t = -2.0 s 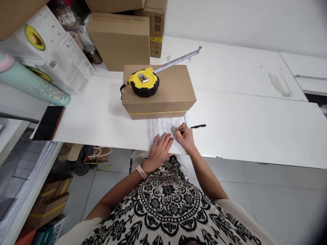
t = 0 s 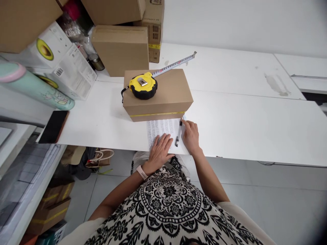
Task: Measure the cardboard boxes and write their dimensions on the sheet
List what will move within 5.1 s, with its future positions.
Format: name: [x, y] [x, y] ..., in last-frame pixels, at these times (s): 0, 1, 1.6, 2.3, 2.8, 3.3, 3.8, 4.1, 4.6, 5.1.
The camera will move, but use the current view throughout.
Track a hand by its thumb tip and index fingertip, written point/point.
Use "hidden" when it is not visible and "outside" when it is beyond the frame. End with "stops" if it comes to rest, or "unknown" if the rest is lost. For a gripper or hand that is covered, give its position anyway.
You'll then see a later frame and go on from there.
yellow and black tape measure: [143, 86] [128, 82] [111, 81] [105, 83] [99, 88] [94, 89] [94, 90] [94, 91] [94, 92] [97, 95]
small oblong cardboard box with yellow tape: [158, 96] [158, 96] [158, 96] [155, 97] [151, 98] stops
left hand: [175, 154]/[173, 140] [122, 68]/[116, 69] [104, 63]/[109, 72] [97, 67]/[103, 75] [88, 71]/[97, 80] [84, 73]/[92, 82] [83, 75]/[92, 83] [83, 75]/[92, 84] [82, 76]/[92, 86] [86, 79]/[96, 89]
right hand: [188, 130]/[181, 121] [185, 128]/[180, 123] [189, 114]/[201, 101] [173, 99]/[182, 83] [170, 101]/[178, 85] [170, 101]/[177, 87] [170, 100]/[177, 87] [170, 100]/[176, 87] [170, 101]/[186, 75] [169, 99]/[178, 78]

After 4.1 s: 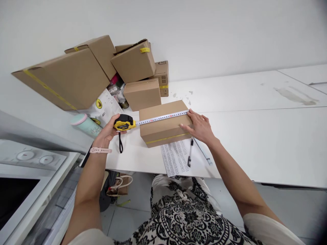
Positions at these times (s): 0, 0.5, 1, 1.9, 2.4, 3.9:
yellow and black tape measure: [124, 123] [124, 124] [126, 126] [140, 151] [187, 155] [178, 161]
left hand: [121, 114]/[124, 119] [120, 115]/[124, 120] [122, 117]/[127, 122] [133, 148]/[143, 143] [190, 150]/[189, 147] [176, 157]/[182, 155]
right hand: [181, 124]/[185, 113] [181, 124]/[191, 104] [180, 123]/[185, 106] [185, 99]/[190, 83] [167, 104]/[164, 99] [168, 104]/[170, 105]

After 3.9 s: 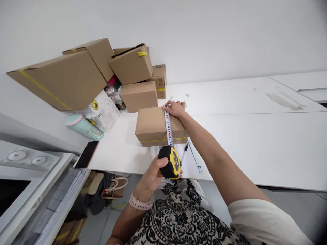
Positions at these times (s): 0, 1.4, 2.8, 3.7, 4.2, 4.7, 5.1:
yellow and black tape measure: [170, 163] [124, 137] [161, 156] [175, 160] [176, 162] [176, 161] [166, 163]
small oblong cardboard box with yellow tape: [161, 127] [165, 125] [166, 122] [164, 124] stops
left hand: [168, 158]/[174, 156] [116, 142]/[124, 128] [155, 152]/[167, 144] [171, 155]/[180, 149] [172, 157]/[180, 152] [173, 158]/[180, 151] [163, 163]/[172, 150]
right hand: [163, 107]/[165, 107] [188, 122]/[185, 109] [180, 97]/[177, 93] [165, 100]/[164, 105] unknown

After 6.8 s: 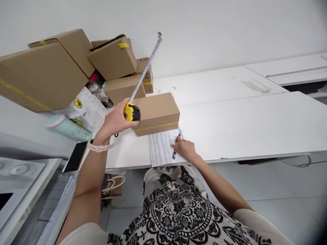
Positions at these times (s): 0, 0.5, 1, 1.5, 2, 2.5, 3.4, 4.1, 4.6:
black and clear pen: [176, 146] [192, 140] [183, 140] [181, 134] [180, 131] [179, 133] stops
yellow and black tape measure: [132, 113] [144, 109] [141, 109] stops
left hand: [138, 122]/[133, 100] [149, 116]/[148, 102] [179, 168]/[178, 156] [179, 164]/[178, 151] [178, 157]/[179, 150] stops
right hand: [173, 144]/[176, 142] [192, 140]/[188, 138] [184, 143]/[179, 139] [175, 140]/[176, 141] [174, 139]/[178, 142] stops

